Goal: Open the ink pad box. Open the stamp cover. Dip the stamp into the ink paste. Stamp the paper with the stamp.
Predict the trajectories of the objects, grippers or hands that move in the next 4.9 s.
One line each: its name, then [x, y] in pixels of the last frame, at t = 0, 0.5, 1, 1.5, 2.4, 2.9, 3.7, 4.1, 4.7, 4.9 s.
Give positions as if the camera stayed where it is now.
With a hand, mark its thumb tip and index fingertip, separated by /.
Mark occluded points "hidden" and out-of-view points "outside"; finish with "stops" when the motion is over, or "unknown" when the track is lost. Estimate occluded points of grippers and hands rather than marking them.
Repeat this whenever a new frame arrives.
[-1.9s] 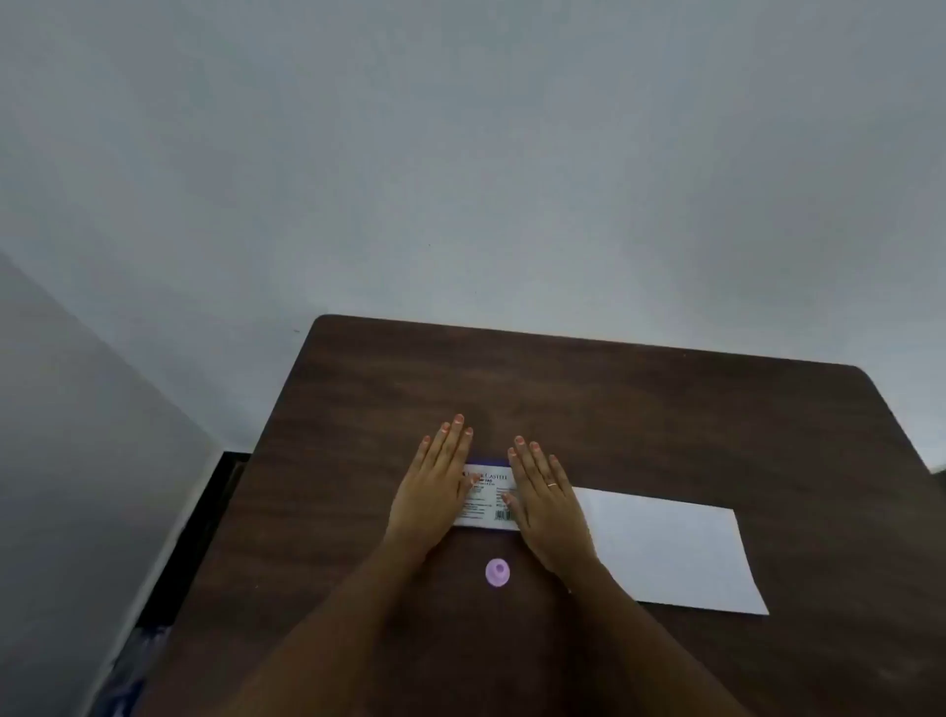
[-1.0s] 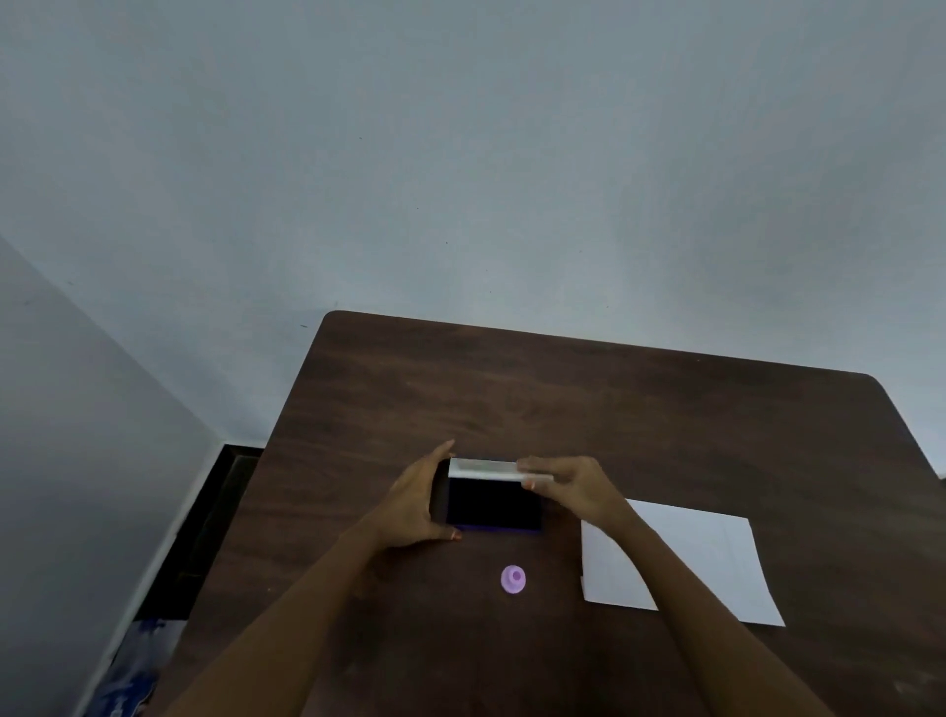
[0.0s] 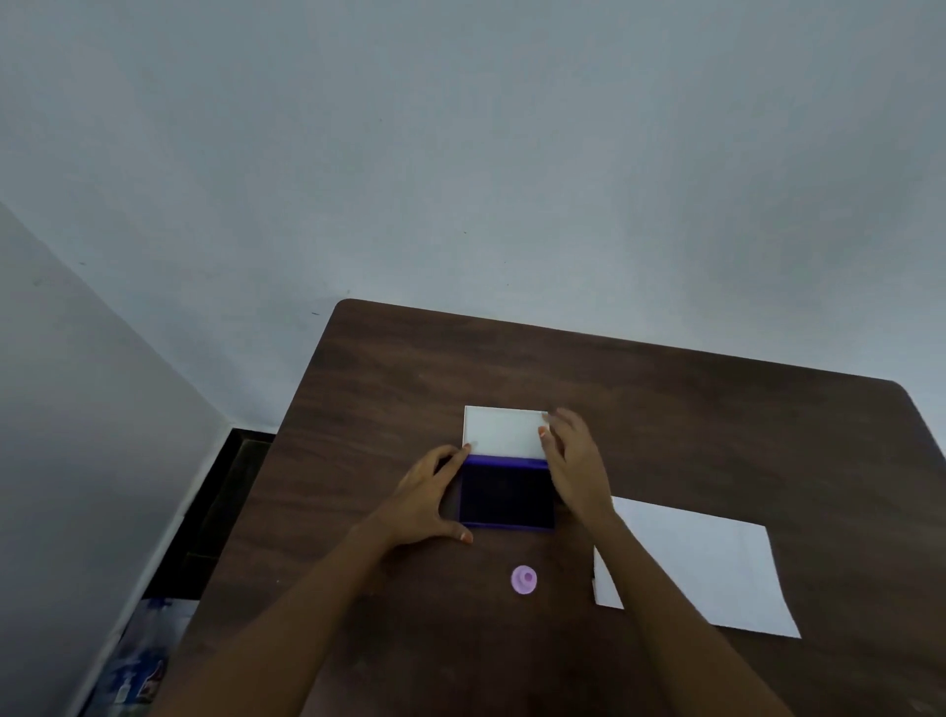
small pink stamp: [525, 578] [525, 579] [541, 562] [564, 549] [522, 495] [481, 473] [474, 475] [474, 475] [609, 494] [646, 510]
stamp cover with yellow smiley: [523, 585] [523, 587] [524, 567] [544, 549] [513, 590] stops
left hand: [475, 537]/[467, 440] [487, 577]/[495, 518] [526, 584]/[522, 553] [547, 562]/[546, 532] [491, 548]/[491, 520] [471, 521]/[458, 455] [473, 519]/[464, 451] [473, 520]/[463, 451] [540, 515]/[547, 489] [603, 560]/[599, 509]
right hand: [545, 429]/[543, 415] [514, 586]/[517, 550] [530, 565]/[529, 554] [567, 554]/[557, 546] [516, 492]/[519, 487] [479, 461]/[484, 468] [468, 470]/[472, 463] [467, 470]/[471, 462] [611, 493]/[605, 486] [651, 509]/[641, 501]

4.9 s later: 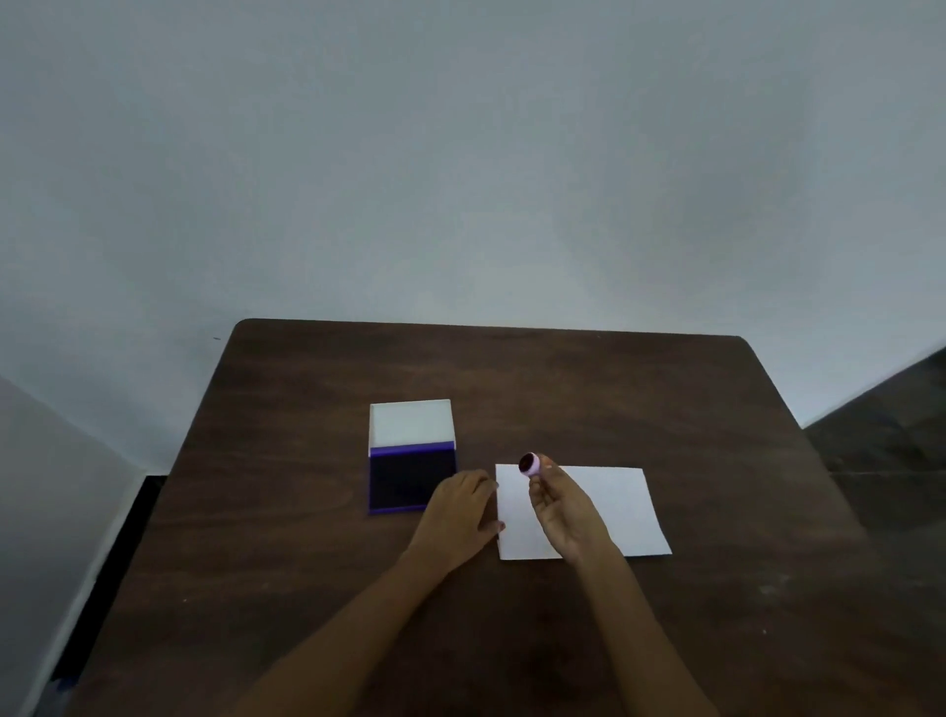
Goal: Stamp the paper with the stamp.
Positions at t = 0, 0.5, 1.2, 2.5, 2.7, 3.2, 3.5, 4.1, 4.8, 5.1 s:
small pink stamp: [531, 466] [536, 472] [511, 473] [507, 481] [508, 480] [506, 477] [505, 473] [575, 477] [549, 449] [542, 446]
left hand: [503, 519]/[498, 475] [517, 540]/[502, 473] stops
right hand: [534, 464]/[526, 459] [538, 464]/[540, 466] [506, 464]/[516, 460] [506, 460]/[518, 466] [508, 458]/[521, 464] [504, 460]/[510, 464] [501, 466]/[509, 460] [577, 468]/[570, 486] [556, 440]/[548, 455] [553, 438]/[542, 452]

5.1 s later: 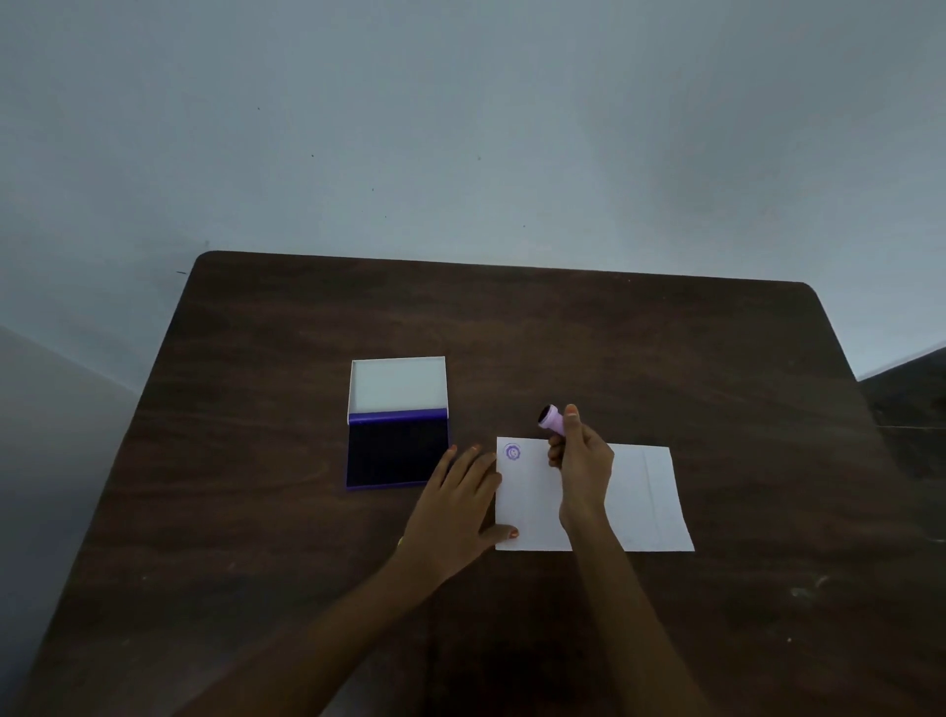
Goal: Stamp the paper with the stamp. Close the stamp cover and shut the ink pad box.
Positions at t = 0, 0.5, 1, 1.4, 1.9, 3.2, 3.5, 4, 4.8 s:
purple ink pad box with white lid: [398, 432] [398, 432] [398, 432] [398, 432] [398, 432] [398, 432] [398, 432] [406, 429] [399, 456]
small pink stamp: [551, 420] [536, 444] [490, 505] [433, 532] [419, 546] [409, 517] stops
left hand: [518, 521]/[505, 459] [450, 563]/[440, 498] [418, 539]/[417, 524] [399, 529]/[414, 526] [396, 543]/[410, 525] [323, 474]/[335, 465] [319, 414]/[321, 399] [350, 407]/[343, 391] [340, 491]/[348, 474]
right hand: [565, 411]/[550, 427] [550, 433]/[535, 446] [499, 488]/[488, 507] [437, 529]/[437, 514] [394, 534]/[404, 555] [397, 534]/[413, 508] [456, 413]/[457, 404] [455, 392]/[457, 378] [455, 476]/[451, 459]

